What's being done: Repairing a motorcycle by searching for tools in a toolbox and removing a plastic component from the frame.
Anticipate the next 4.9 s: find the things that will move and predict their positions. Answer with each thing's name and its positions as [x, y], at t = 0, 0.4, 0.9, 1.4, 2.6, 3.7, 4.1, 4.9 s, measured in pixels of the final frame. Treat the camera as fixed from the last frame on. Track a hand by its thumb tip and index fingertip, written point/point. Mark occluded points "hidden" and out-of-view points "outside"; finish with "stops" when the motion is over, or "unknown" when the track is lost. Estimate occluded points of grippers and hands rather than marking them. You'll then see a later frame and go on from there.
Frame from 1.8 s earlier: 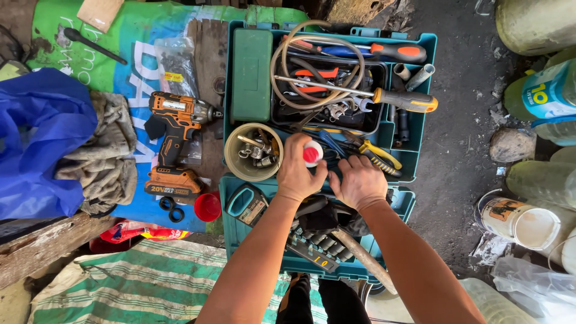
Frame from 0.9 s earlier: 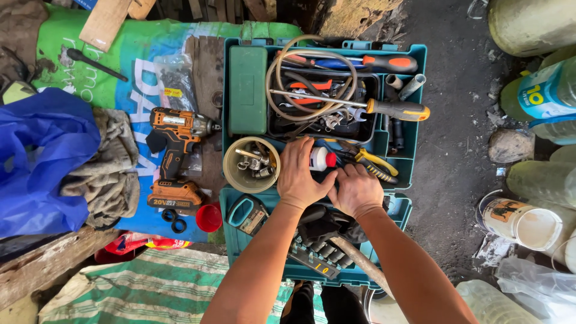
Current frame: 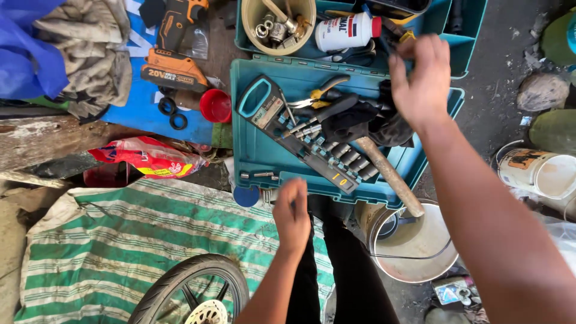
black fabric sleeve: [392, 121] [409, 106] [405, 111] [474, 115] [307, 224] [421, 125] [417, 120] [417, 120]
black fabric sleeve: [349, 121] [349, 121] [349, 121] [349, 121] [408, 149] [391, 153] [372, 137] [372, 137]
socket set rail with teal handle: [306, 142] [306, 142] [306, 142] [306, 142] [306, 142] [306, 142] [299, 153] [251, 203]
claw hammer with wooden handle: [380, 162] [380, 162] [380, 162] [380, 162] [380, 162] [380, 162] [380, 162] [370, 178]
left hand: [302, 190]/[303, 180] [314, 197]/[312, 190] [337, 172]/[339, 170] [266, 178]/[270, 175] [295, 207]/[307, 204] [299, 161]/[287, 157] [305, 153]/[303, 154] [246, 207]/[247, 205]
right hand: [393, 63]/[398, 57] [375, 146]/[382, 149] [391, 148]/[399, 146] [510, 144]/[506, 131] [484, 215]/[468, 165] [403, 152]/[433, 117] [371, 174]/[422, 133] [372, 191]/[388, 155]

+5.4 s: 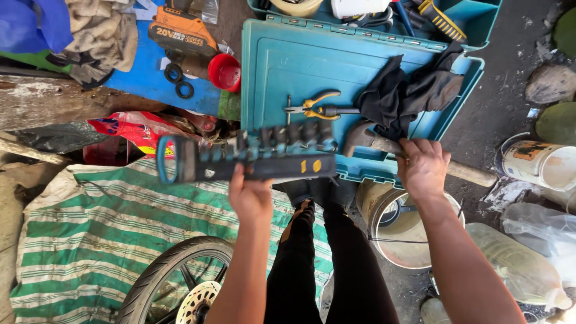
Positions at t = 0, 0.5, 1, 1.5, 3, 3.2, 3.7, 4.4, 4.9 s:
socket set rail with teal handle: [249, 158] [345, 75] [351, 81] [351, 81] hidden hidden hidden hidden hidden
long dark hex key: hidden hidden [322, 176] [322, 176] [298, 164] [298, 174] [305, 172] [270, 168] [262, 147]
left hand: [242, 167]/[244, 163] [330, 80]/[352, 103] [271, 204]/[279, 209] [322, 224]/[313, 211] [295, 308]/[294, 303] [309, 312]/[296, 300] [308, 311]/[297, 299] [307, 310]/[297, 297] [294, 299]/[294, 297]
right hand: [401, 158]/[402, 143] [402, 157]/[412, 136] [404, 154]/[407, 136] [320, 218]/[329, 196] [310, 174]/[309, 175] [310, 186]/[309, 188] [316, 185]/[317, 186] [283, 182]/[281, 179] [260, 158]/[282, 155]

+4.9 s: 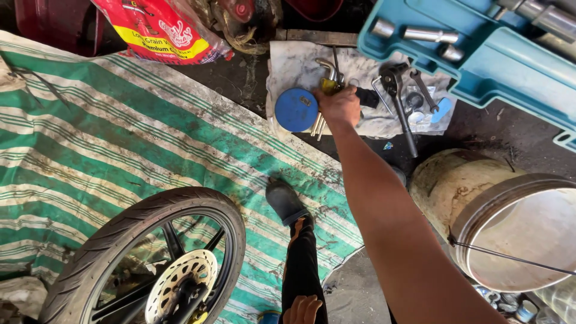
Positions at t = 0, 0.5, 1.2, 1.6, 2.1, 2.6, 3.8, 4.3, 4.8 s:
long dark hex key: [336, 65] [343, 67] [358, 72] [358, 72] [358, 72] [320, 221] [353, 115] hidden hidden
hex key set in yellow holder: [328, 86] [411, 142] [331, 96] [331, 96] [331, 96] [301, 246] [327, 128] [338, 130] [338, 130]
board covered with stained white cloth: [360, 90] [360, 90] [360, 90] [360, 90] [366, 79] [340, 216] [363, 134] [383, 150] [383, 150]
left hand: [327, 306]/[322, 299] [340, 316]/[323, 297] [335, 319]/[318, 296] [302, 244]/[286, 224] [272, 70]/[287, 71] [226, 260]/[241, 236] [289, 87]/[281, 89] unknown
right hand: [314, 90]/[346, 93] [410, 133]/[406, 136] [321, 126]/[346, 103] [442, 105]/[465, 94] [437, 91]/[448, 86] [435, 194]/[427, 191] [428, 151]/[425, 155] [409, 263]/[404, 245] outside

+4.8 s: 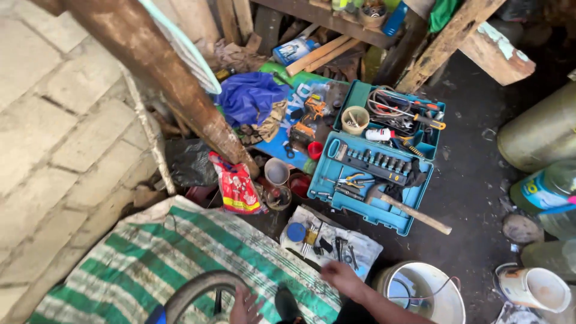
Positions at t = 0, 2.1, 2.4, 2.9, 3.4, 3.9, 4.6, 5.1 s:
coiled hose and yellow-black screwdriver: [400, 110] [400, 110] [400, 110] [400, 110] [400, 110] [394, 103] [414, 125] [419, 151]
left hand: [237, 282]/[255, 282] outside outside [486, 323]/[468, 308] [468, 214]/[457, 211] [472, 164]/[461, 162] [433, 136]/[425, 141] [412, 170]/[421, 164]
right hand: [321, 272]/[320, 269] [421, 310]/[416, 308] [472, 306]/[469, 306] [509, 242]/[503, 240] [435, 133]/[430, 133] [399, 118]/[397, 114] [436, 132]/[431, 136] [413, 111]/[409, 114]

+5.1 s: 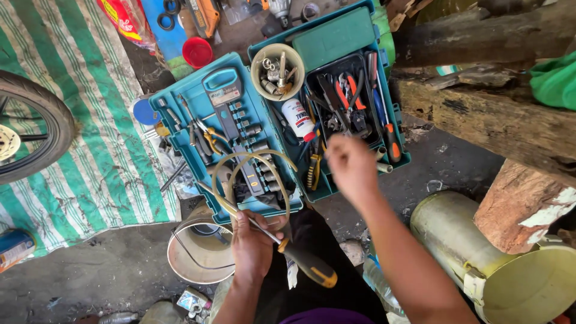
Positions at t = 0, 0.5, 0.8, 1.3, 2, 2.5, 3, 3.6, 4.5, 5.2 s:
coiled hose and yellow-black screwdriver: [258, 212] [268, 218] [266, 221] [266, 224] [246, 230] [250, 233] [255, 231] [259, 227] [264, 189] [272, 197]
dark hex key set in grey holder: [331, 97] [339, 90] [369, 91] [397, 97] [372, 84] [407, 104] [422, 149] [393, 126] [246, 208] [257, 218]
left hand: [240, 213]/[254, 219] [256, 223]/[270, 227] [251, 227]/[265, 231] [252, 231]/[268, 235] [225, 244]/[242, 246] [234, 240]/[250, 256] [252, 239]/[255, 252] [257, 237]/[258, 241] [258, 210]/[261, 200] [262, 217]/[267, 207]
right hand: [336, 150]/[328, 148] [353, 120]/[356, 113] [377, 127]/[382, 117] [395, 136]/[399, 127] [377, 120]/[382, 113] [401, 144]/[403, 135] [414, 185]/[416, 177] [387, 164]/[391, 156] [334, 142]/[340, 132] [318, 130]/[326, 111]

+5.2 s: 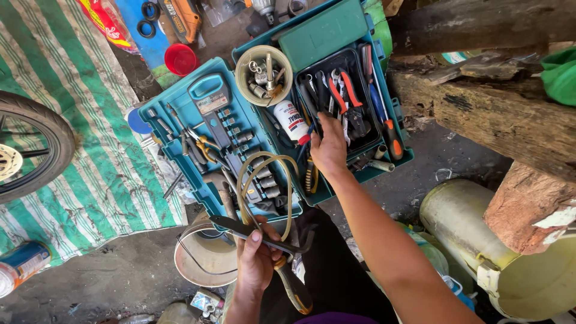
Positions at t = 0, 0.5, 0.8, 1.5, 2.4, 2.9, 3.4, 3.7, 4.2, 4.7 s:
coiled hose and yellow-black screwdriver: [266, 212] [267, 216] [271, 214] [273, 214] [275, 214] [276, 218] [276, 216] [306, 188] [352, 104] [354, 96]
dark hex key set in grey holder: [252, 234] [254, 237] [258, 236] [259, 235] [255, 237] [292, 207] [337, 93] [337, 93] [337, 93] hidden
orange-handled pliers: [345, 93] [340, 92] [323, 100] [334, 101] [341, 95] [341, 95] [341, 95] [341, 95] [341, 95] hidden
left hand: [259, 232]/[264, 219] [257, 236]/[264, 225] [260, 234]/[267, 223] [261, 233]/[269, 222] [260, 239]/[273, 224] [270, 230]/[280, 223] [266, 233]/[282, 228] [293, 198]/[309, 197] [332, 148]/[314, 135] [279, 238]/[278, 229]
right hand: [314, 133]/[321, 112] [322, 110]/[344, 110] [299, 134]/[332, 113] [334, 123]/[340, 113] [284, 211]/[313, 173] [302, 223]/[294, 209] [331, 146]/[336, 131] [357, 182]/[332, 178] [377, 177]/[380, 166] [339, 159]/[358, 132]

